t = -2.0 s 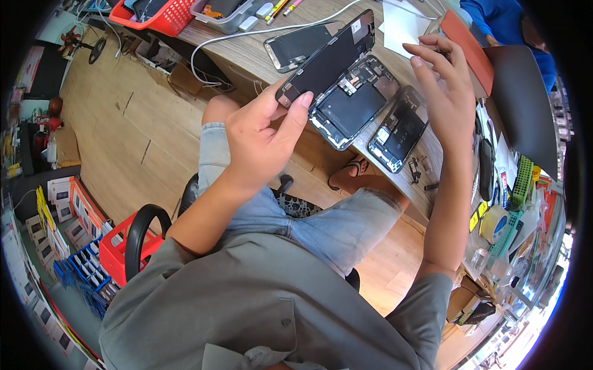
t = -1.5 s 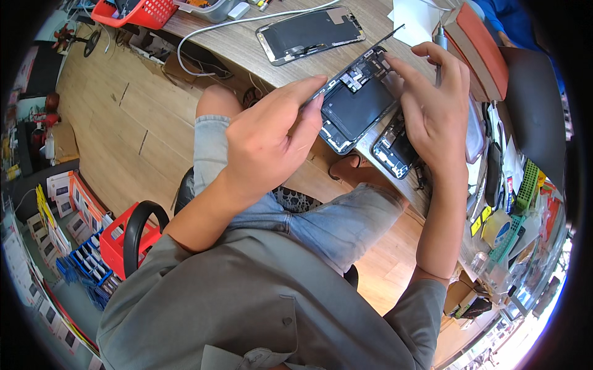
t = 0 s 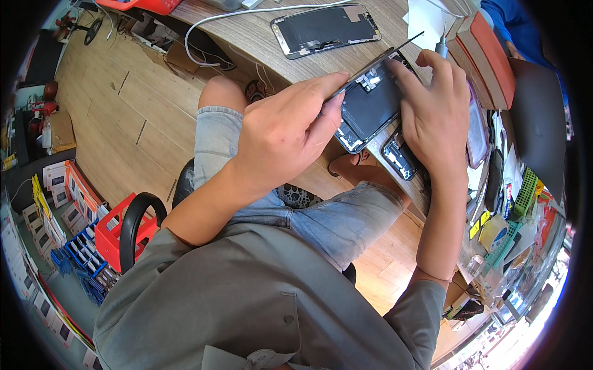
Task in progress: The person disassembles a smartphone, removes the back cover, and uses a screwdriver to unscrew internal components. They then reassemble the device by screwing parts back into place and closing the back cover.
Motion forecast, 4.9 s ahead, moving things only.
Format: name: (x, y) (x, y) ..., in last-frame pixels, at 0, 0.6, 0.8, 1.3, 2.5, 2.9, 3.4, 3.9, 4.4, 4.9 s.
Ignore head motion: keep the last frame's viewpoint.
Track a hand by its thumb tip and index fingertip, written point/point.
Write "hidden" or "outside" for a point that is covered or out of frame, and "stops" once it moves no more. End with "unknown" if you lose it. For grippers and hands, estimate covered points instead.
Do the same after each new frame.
black phone display panel: (375, 65) (371, 62) (371, 62) (367, 61) (366, 58) (367, 62) (359, 57) (359, 57) (358, 57) (363, 55)
precision screwdriver: (441, 50) (434, 46) (434, 47) (442, 50) (420, 58) (425, 56) (415, 61) (410, 55) (407, 50) (419, 52)
left hand: (337, 100)/(341, 82) (337, 94)/(337, 75) (335, 96)/(338, 78) (334, 91)/(333, 68) stops
right hand: (409, 98)/(394, 64) (410, 91)/(391, 61) (406, 90)/(392, 63) (410, 95)/(398, 63) (402, 115)/(384, 82) (406, 112)/(389, 78) (398, 121)/(379, 88) (384, 106)/(377, 88) (378, 95)/(378, 87) (387, 94)/(386, 84)

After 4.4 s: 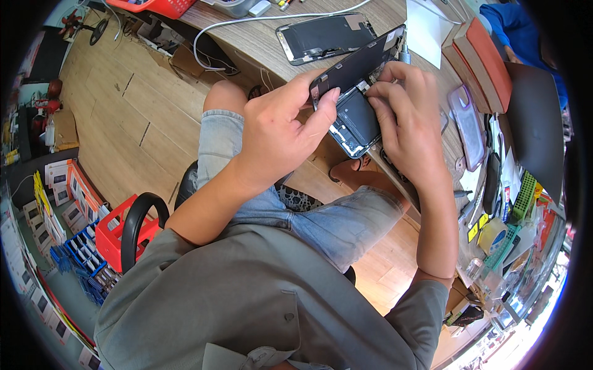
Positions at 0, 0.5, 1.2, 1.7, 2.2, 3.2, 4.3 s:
precision screwdriver: (405, 57) (416, 59) (440, 68) (418, 65) (424, 63) (420, 64) (412, 69)
right hand: (377, 100)/(378, 93) (386, 100)/(385, 90) (409, 118)/(404, 98) (397, 117)/(381, 89) (400, 114)/(388, 88) (398, 115)/(386, 88) (392, 120)/(382, 91)

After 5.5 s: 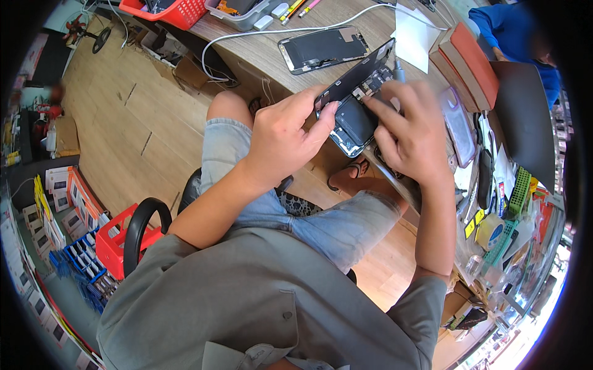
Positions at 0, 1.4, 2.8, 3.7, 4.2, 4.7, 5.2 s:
black phone display panel: (356, 76) (330, 95) (282, 189) (288, 202) stops
open phone body with plain black battery: (358, 117) (352, 121) (309, 192) (315, 207) stops
precision screwdriver: (399, 75) (356, 186) (334, 251) (367, 248) (399, 210) (399, 187) (390, 170)
open phone body with printed battery: (385, 161) (385, 161) (385, 161) (385, 161) (385, 161) (404, 131) (400, 114)
left hand: (332, 107)/(329, 90) (315, 127)/(317, 113) (274, 216)/(305, 158) (281, 229)/(314, 163) (274, 227)/(310, 168) (279, 230)/(312, 160) (274, 230)/(308, 170)
right hand: (385, 122)/(375, 98) (347, 163)/(334, 163) (312, 243)/(311, 231) (347, 231)/(345, 225) (388, 186)/(406, 175) (391, 166)/(405, 158) (385, 151)/(398, 141)

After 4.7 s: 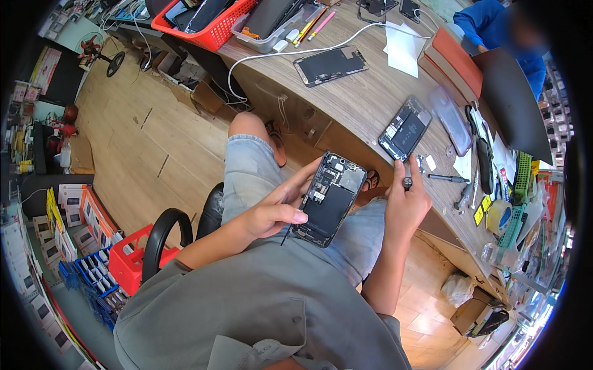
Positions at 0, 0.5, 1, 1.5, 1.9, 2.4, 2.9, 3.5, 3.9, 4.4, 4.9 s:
black phone display panel: (307, 195) (305, 197) (303, 195) (305, 196) (307, 198) (316, 212) (317, 216) (317, 213) (313, 210) (302, 196) (293, 198)
open phone body with plain black battery: (331, 199) (331, 204) (331, 203) (328, 204) (332, 207) (342, 221) (336, 230) (336, 229) (330, 224) (325, 211) (312, 213)
precision screwdriver: (407, 183) (397, 167) (384, 213) (365, 221) (373, 223) (443, 170) (451, 161) (454, 161) (451, 170) (432, 202) (407, 212)
open phone body with printed battery: (405, 129) (400, 115) stops
left hand: (303, 218)/(328, 162) (298, 220)/(325, 172) (298, 219)/(325, 175) (301, 217)/(323, 174) (303, 216)/(327, 176) (314, 229)/(346, 186) (307, 234)/(355, 193) (307, 233)/(352, 193) (305, 228)/(347, 189) (295, 215)/(337, 173) (284, 217)/(325, 170)
right hand: (397, 163)/(410, 157) (391, 150)/(401, 141) (364, 195)/(375, 183) (347, 209)/(358, 193) (355, 210)/(365, 197) (432, 164)/(439, 159) (433, 162)/(438, 155) (436, 155)/(440, 148) (437, 161)/(445, 155) (410, 184)/(415, 177) (385, 200)/(385, 195)

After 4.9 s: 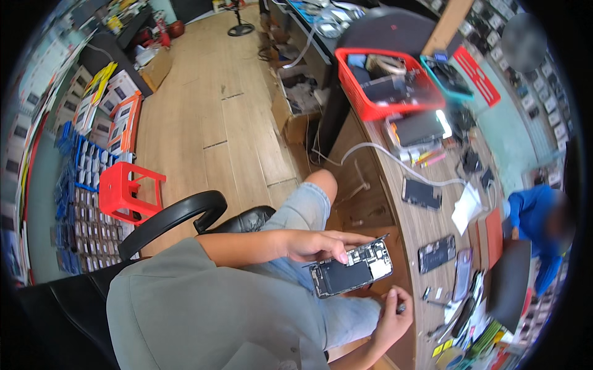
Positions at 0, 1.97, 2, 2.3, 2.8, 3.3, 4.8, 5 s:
black phone display panel: (347, 252) (323, 228) (326, 230) (341, 239) (351, 256) (353, 263) (359, 279) (359, 278)
open phone body with plain black battery: (352, 269) (338, 250) (341, 252) (351, 262) (358, 279) (360, 285) (366, 293) (365, 290)
precision screwdriver: (401, 308) (356, 303) (357, 305) (353, 311) (422, 346) (428, 342) (386, 323) (388, 316)
small metal connector cover plate: (435, 329) (435, 329) (435, 329) (435, 329) (435, 329) (433, 328) (388, 295) (387, 289)
left hand: (341, 260)/(374, 248) (312, 221)/(339, 227) (314, 222)/(340, 229) (333, 234)/(354, 241) (348, 256)/(363, 259) (350, 266)/(365, 265) (357, 287)/(382, 273) (357, 286)/(382, 272)
right hand: (392, 292)/(393, 289) (349, 292)/(351, 290) (349, 292)/(350, 291) (350, 299)/(351, 298) (423, 331)/(426, 335) (427, 328)/(430, 332) (374, 309)/(381, 304) (374, 301)/(383, 297)

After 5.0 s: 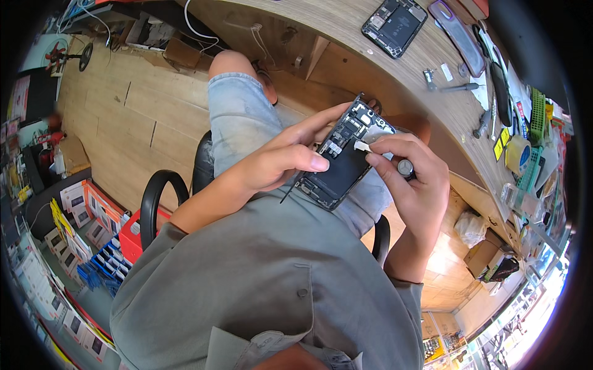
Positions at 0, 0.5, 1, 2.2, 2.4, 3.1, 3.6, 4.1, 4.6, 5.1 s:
precision screwdriver: (405, 169) (387, 150) (372, 148) (376, 165) (390, 164) (394, 163) (377, 152) (367, 156) stops
small metal connector cover plate: (362, 146) (345, 141) (333, 139) (347, 144) (355, 140) (354, 133) (336, 135) stops
left hand: (319, 166)/(355, 111) (315, 163)/(350, 108) (312, 161)/(347, 108) stops
right hand: (371, 159)/(379, 147) (358, 144)/(362, 132) (345, 144)/(349, 134) (363, 155)/(361, 143) (368, 151)/(369, 140) (363, 149)/(367, 138) (346, 142)/(351, 134) (343, 142)/(346, 133) (342, 143)/(348, 136) (343, 145)/(349, 140)

